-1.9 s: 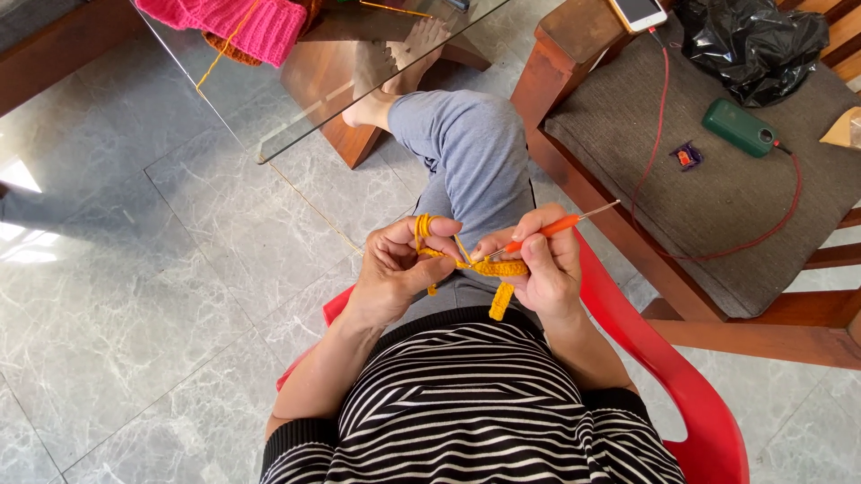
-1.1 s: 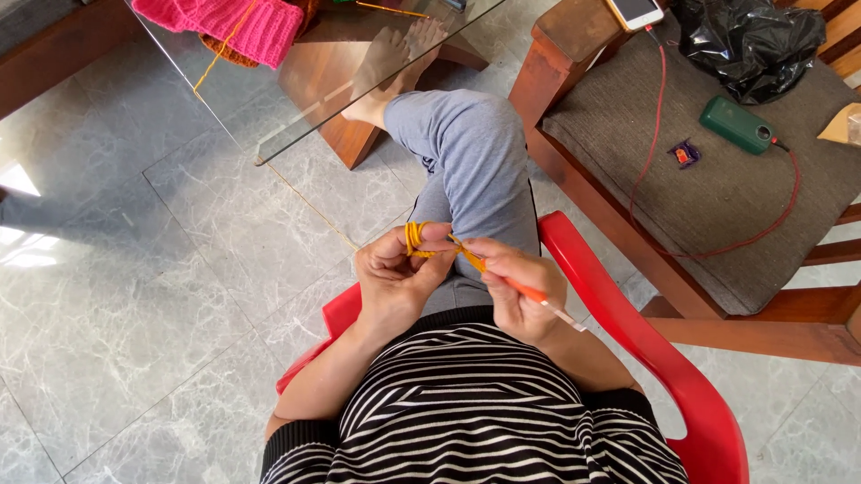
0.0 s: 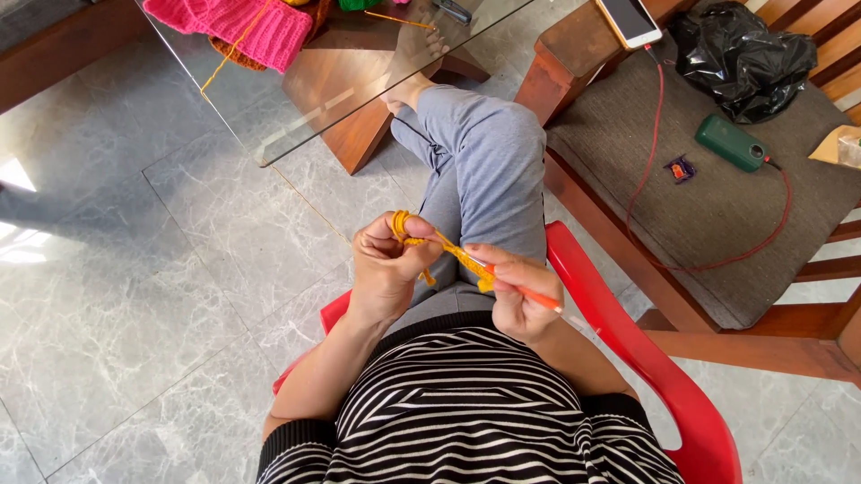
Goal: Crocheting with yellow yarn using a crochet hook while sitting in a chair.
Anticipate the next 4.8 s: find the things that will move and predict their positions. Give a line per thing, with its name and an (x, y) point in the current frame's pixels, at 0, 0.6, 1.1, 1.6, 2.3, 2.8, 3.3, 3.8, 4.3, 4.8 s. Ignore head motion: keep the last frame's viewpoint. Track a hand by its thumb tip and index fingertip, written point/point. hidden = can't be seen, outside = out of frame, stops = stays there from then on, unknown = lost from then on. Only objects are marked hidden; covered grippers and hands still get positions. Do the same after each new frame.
orange-handled crochet hook: (533, 294) (515, 249) (513, 256) (515, 267) (496, 255) (411, 217) (344, 174) (339, 150) (326, 132) (384, 138)
yellow crochet strip with yarn: (474, 266) (474, 265) (475, 270) (482, 293) (452, 270) (363, 230) (304, 184) (308, 166) (299, 153) (359, 117)
left hand: (441, 244)/(427, 229) (466, 258)/(451, 241) (469, 281)/(399, 154) (356, 285)/(375, 285) (395, 224)/(366, 252) (327, 229)/(328, 223) (325, 238)/(278, 176) (304, 180)/(285, 143) (298, 175)/(269, 142) (355, 108)/(330, 78)
right hand: (501, 284)/(500, 272) (493, 251)/(488, 244) (485, 261)/(483, 253) (489, 282)/(484, 279) (467, 269)/(461, 259) (382, 239)/(371, 228) (320, 190)/(310, 178) (321, 162)/(313, 148) (309, 143)/(297, 127) (367, 137)/(369, 131)

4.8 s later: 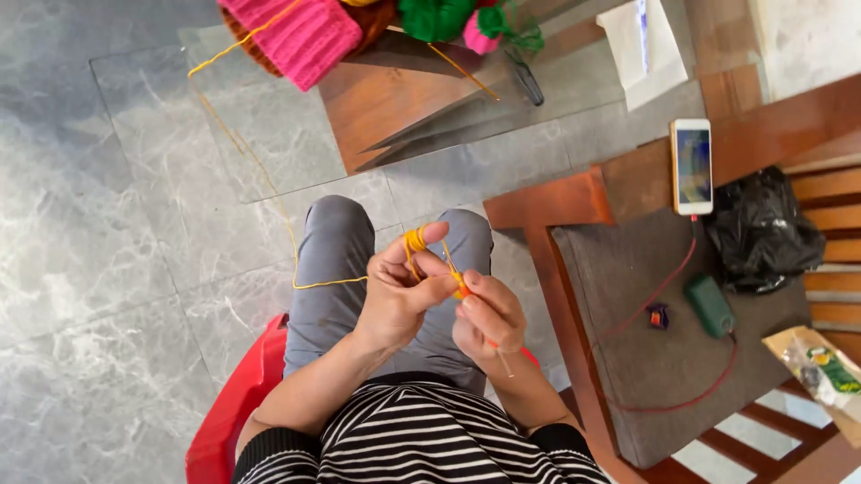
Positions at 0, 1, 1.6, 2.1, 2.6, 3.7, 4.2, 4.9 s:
orange-handled crochet hook: (479, 320) (493, 301) (542, 293) (555, 286) (536, 284) (511, 317) (556, 309) (553, 330)
yellow crochet strip with yarn: (460, 286) (481, 275) (484, 284) (490, 306) (486, 293) (495, 282) (498, 293) (503, 297)
left hand: (463, 284)/(442, 227) (483, 272)/(468, 228) (470, 276)/(459, 250) (473, 301)/(463, 281) (489, 294)/(473, 263) (503, 287)/(445, 186) (487, 292)/(436, 185) (497, 296)/(439, 188)
right hand: (457, 302)/(464, 303) (474, 292)/(479, 293) (526, 291)/(527, 281) (555, 288)/(545, 283) (523, 286)/(519, 279) (493, 307)/(497, 311) (538, 307)/(540, 297) (539, 328)/(543, 314)

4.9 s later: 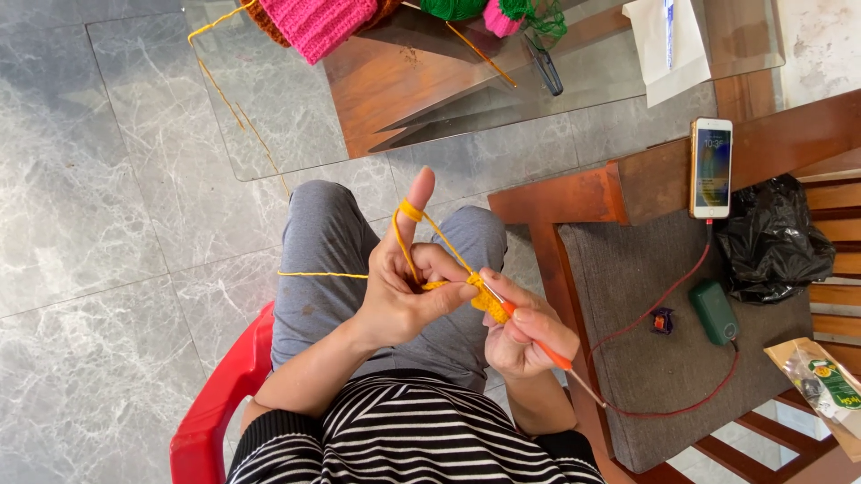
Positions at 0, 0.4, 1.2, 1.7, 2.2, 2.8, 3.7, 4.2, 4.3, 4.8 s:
orange-handled crochet hook: (535, 339) (523, 348) (531, 398) (570, 451) (536, 460) outside outside (565, 476) (575, 475) outside
yellow crochet strip with yarn: (487, 300) (478, 297) (492, 354) (514, 445) (512, 443) outside outside (500, 483) outside (504, 482)
left hand: (480, 299)/(428, 180) (468, 289)/(424, 173) (497, 374)/(425, 281) (516, 445)/(452, 321) (516, 474)/(481, 328) outside/(485, 381) outside/(522, 465) (505, 441)/(500, 435) (513, 459)/(502, 425) (491, 464)/(488, 398)
right hand: (522, 336)/(528, 321) (501, 343)/(510, 327) (514, 389)/(523, 377) (550, 448)/(542, 435) (513, 444)/(518, 453) outside outside/(581, 478) (545, 480)/(533, 451) (559, 479)/(544, 444) outside

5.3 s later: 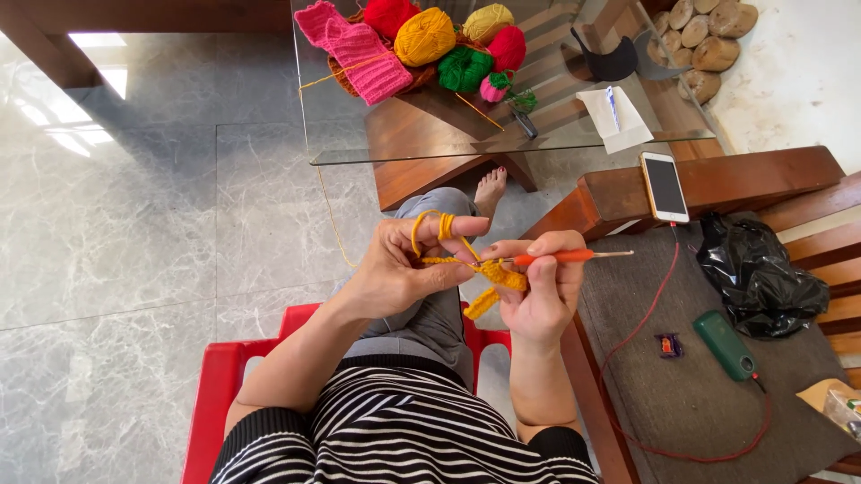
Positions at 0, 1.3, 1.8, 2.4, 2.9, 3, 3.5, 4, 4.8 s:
orange-handled crochet hook: (552, 258) (526, 291) (510, 276) (551, 259) (556, 255) (557, 260) (536, 263) (541, 303) (534, 293)
yellow crochet strip with yarn: (498, 277) (487, 257) (480, 260) (492, 276) (512, 287) (514, 291) (496, 290) (496, 288) (487, 287)
left hand: (481, 280)/(484, 233) (471, 235)/(474, 212) (484, 256)/(471, 192) (472, 253)/(468, 224) (455, 263)/(451, 258) (464, 262)/(445, 253) (500, 283)/(428, 138) (493, 270)/(438, 160) (486, 284)/(420, 149)
right hand: (550, 259)/(540, 250) (499, 270)/(506, 257) (497, 274)/(506, 262) (541, 256)/(538, 249) (564, 256)/(555, 249) (569, 259)/(559, 251) (532, 266)/(527, 259) (517, 289)/(524, 283) (519, 297)/(521, 287)

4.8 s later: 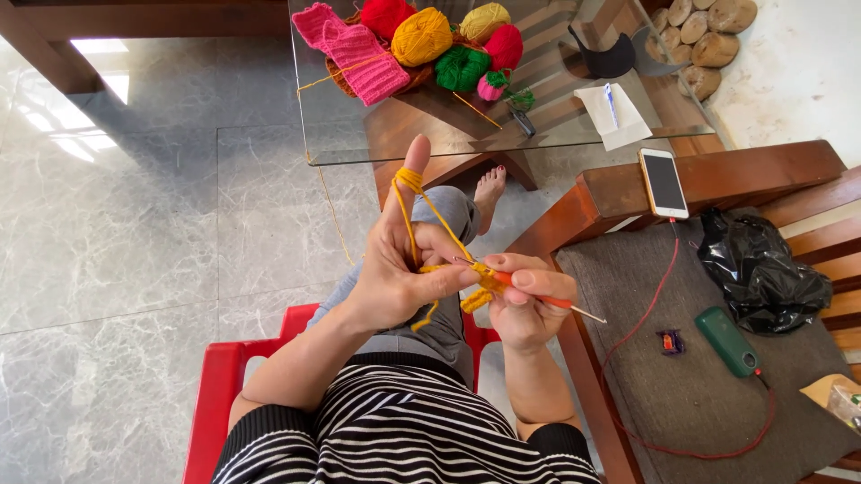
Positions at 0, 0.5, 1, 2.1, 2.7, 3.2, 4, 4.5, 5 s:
orange-handled crochet hook: (531, 290) (504, 301) (551, 311) (528, 279) (519, 264) (541, 279) (492, 229) (504, 248) (527, 241)
yellow crochet strip with yarn: (484, 285) (481, 273) (491, 288) (488, 268) (475, 255) (460, 280) (463, 261) (465, 225) (483, 249)
left hand: (482, 281)/(416, 148) (480, 275)/(412, 155) (476, 279)/(428, 153) (487, 260)/(456, 173) (466, 248)/(432, 152) (452, 261)/(456, 179) (467, 232)/(446, 168) (454, 231)/(433, 164) (464, 246)/(455, 182)
right hand: (517, 295)/(519, 285) (479, 296)/(490, 297) (533, 301)/(537, 288) (503, 264)/(512, 253) (508, 263)/(507, 253) (525, 277)/(522, 270) (483, 227)/(477, 225) (480, 227)/(483, 218) (523, 244)/(518, 234)

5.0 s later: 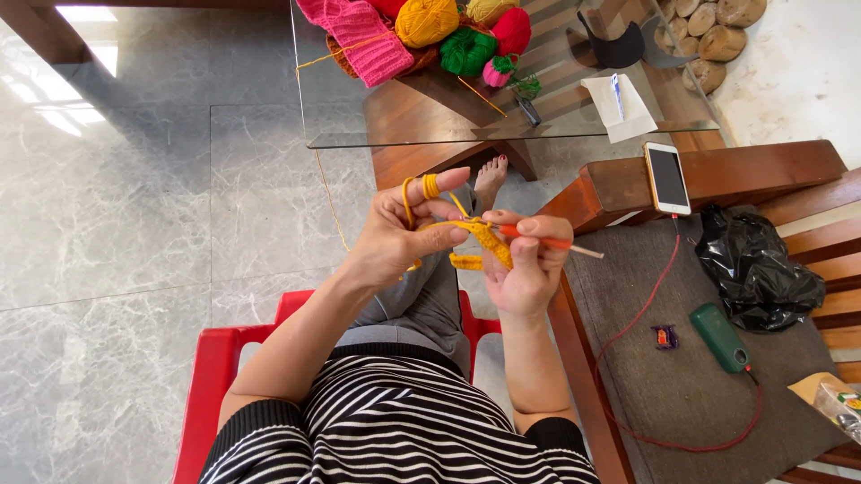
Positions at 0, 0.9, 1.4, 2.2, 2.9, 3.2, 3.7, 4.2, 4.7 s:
orange-handled crochet hook: (535, 238) (532, 229) (528, 244) (511, 274) (508, 243) (514, 244) (485, 270) (517, 269) (540, 255)
yellow crochet strip with yarn: (490, 245) (491, 264) (476, 255) (471, 246) (466, 257) (472, 253) (471, 232) (468, 256) (467, 287)
left hand: (471, 241)/(464, 174) (459, 261)/(459, 168) (443, 241)/(446, 172) (460, 243)/(456, 167) (457, 244)/(454, 187) (465, 251)/(461, 178) (476, 236)/(465, 177) (459, 237)/(449, 173) (461, 261)/(466, 229)
right hand: (532, 241)/(526, 230) (522, 229)/(518, 227) (492, 240)/(493, 236) (489, 268)/(494, 254) (492, 241)/(493, 236) (497, 242)/(501, 235) (464, 251)/(473, 250) (494, 251)/(497, 244) (523, 251)/(521, 245)

